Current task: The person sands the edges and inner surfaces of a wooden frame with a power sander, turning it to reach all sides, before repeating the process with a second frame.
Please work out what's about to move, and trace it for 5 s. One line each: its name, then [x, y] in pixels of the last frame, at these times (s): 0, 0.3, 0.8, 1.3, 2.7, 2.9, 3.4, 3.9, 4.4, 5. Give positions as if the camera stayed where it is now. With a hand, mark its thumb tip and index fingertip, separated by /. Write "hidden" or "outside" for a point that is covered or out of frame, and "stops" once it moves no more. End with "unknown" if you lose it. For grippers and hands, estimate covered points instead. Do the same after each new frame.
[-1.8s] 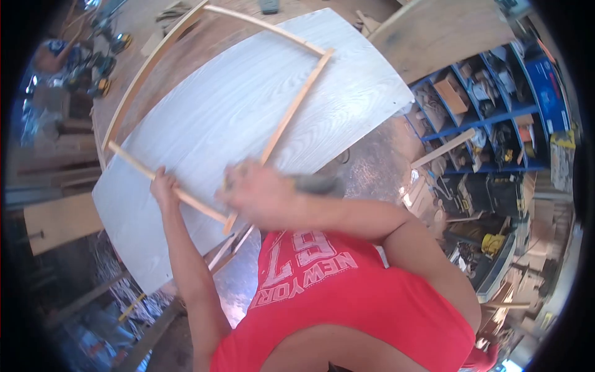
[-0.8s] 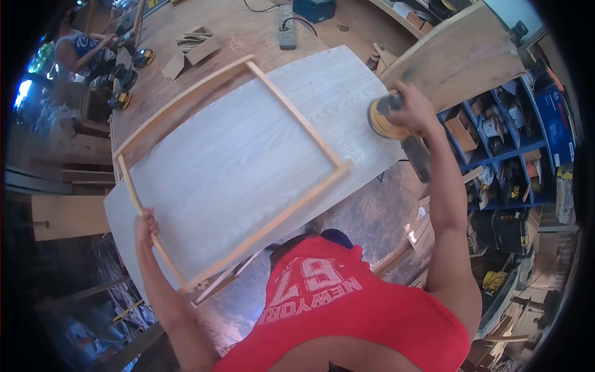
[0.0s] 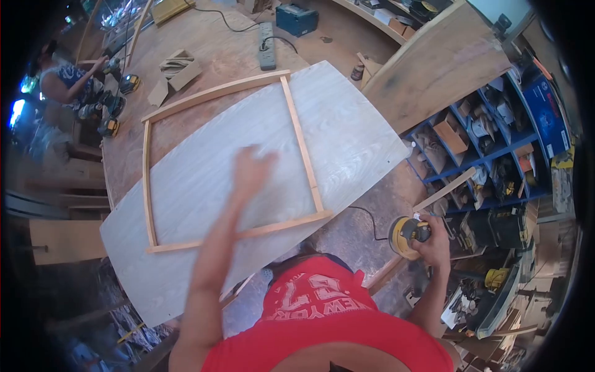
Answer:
wooden frame with one curved rail: [228, 163] [230, 164] [219, 165] [208, 184] [225, 176] [221, 171] [221, 167] [217, 169] [198, 212] [208, 203]
yellow and black power sander: [411, 236] [407, 220] [365, 232] [234, 262] [226, 251] [254, 217] [300, 162] [264, 216] [232, 274] [237, 274]
left hand: [274, 154]/[253, 146] [314, 173]/[304, 152] [245, 239]/[233, 218] [200, 236]/[173, 228] [201, 238]/[177, 225] [199, 239]/[176, 227] [185, 226]/[168, 222] [165, 215]/[156, 208] [162, 254]/[129, 248] [167, 254]/[134, 253]
right hand: [412, 243]/[421, 220] [410, 229]/[418, 206] [374, 242]/[376, 215] [243, 271]/[224, 252] [230, 256]/[212, 240] [250, 220]/[236, 198] [297, 165]/[286, 137] [267, 220]/[250, 197] [239, 285]/[222, 271] [244, 287]/[229, 274]

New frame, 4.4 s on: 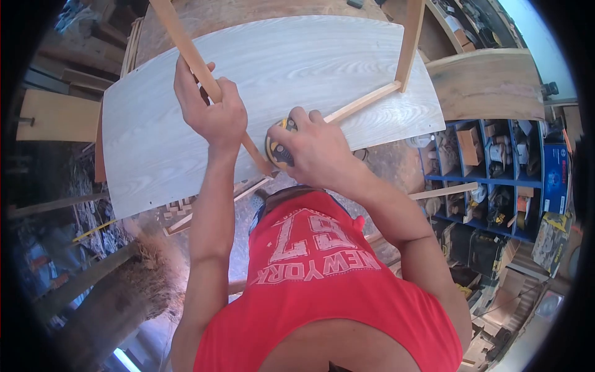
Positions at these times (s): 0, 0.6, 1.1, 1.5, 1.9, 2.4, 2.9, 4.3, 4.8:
wooden frame with one curved rail: [293, 56] [309, 54] [308, 58] [313, 51] [314, 46] [322, 43] [321, 36] [395, 270] [418, 248]
yellow and black power sander: [286, 144] [293, 146] [293, 142] [324, 122] [400, 98] [371, 109] [390, 104] [285, 124] [371, 89]
left hand: [219, 83]/[187, 52] [229, 83]/[193, 56] [227, 70]/[193, 41] [229, 71]/[194, 42] [227, 64]/[197, 38] [234, 61]/[199, 35] [227, 67]/[192, 41] [361, 275]/[369, 278] [366, 259]/[379, 265]
right hand: [288, 162]/[277, 135] [292, 165]/[284, 142] [292, 164]/[284, 143] [316, 134]/[319, 109] [404, 96]/[405, 75] [362, 120]/[369, 97] [388, 103]/[390, 80] [282, 122]/[269, 95] [369, 85]/[365, 61]

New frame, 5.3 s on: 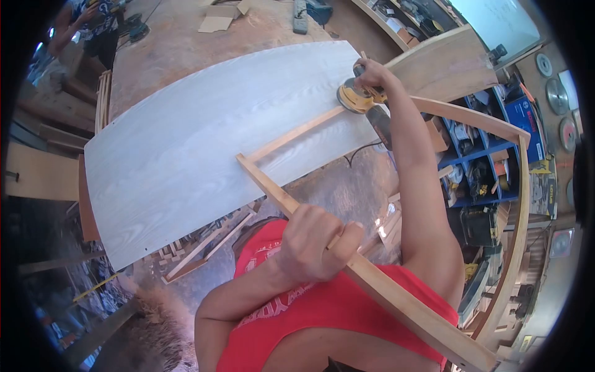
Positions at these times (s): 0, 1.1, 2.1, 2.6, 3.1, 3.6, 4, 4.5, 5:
wooden frame with one curved rail: [409, 205] [398, 27] outside [300, 16] [293, 33] [288, 33] [357, 0] [343, 160] [323, 165]
yellow and black power sander: [359, 91] [315, 89] [348, 81] [319, 100] [331, 80] [345, 87] [358, 157] [421, 206] [427, 193]
left hand: [350, 232]/[357, 224] [297, 61]/[285, 47] [265, 27]/[247, 15] [243, 31]/[230, 23] [223, 40]/[215, 30] [230, 42]/[220, 33] outside [253, 190]/[249, 190] [266, 229]/[257, 217]
right hand: [357, 86]/[355, 68] [311, 88]/[303, 67] [346, 74]/[344, 58] [316, 98]/[310, 80] [327, 73]/[322, 57] [342, 83]/[336, 66] [361, 166]/[359, 139] [423, 207]/[429, 187] [430, 195]/[432, 178]

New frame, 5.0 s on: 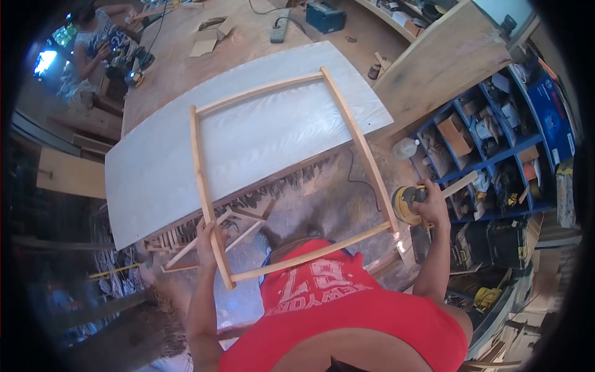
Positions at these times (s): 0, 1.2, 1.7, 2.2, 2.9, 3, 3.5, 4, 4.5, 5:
wooden frame with one curved rail: [284, 172] [261, 115] [222, 88] [197, 108] [185, 53] [207, 45] [221, 37] [193, 51] [170, 32] [197, 42]
yellow and black power sander: [413, 205] [416, 215] [421, 204] [427, 180] hidden hidden outside outside outside outside
left hand: [223, 230]/[211, 218] [166, 124]/[171, 129] [179, 40]/[190, 45] outside outside outside outside outside outside outside
right hand: [415, 206]/[420, 184] [419, 222]/[429, 200] [425, 213]/[436, 188] [436, 188]/[441, 158] unknown

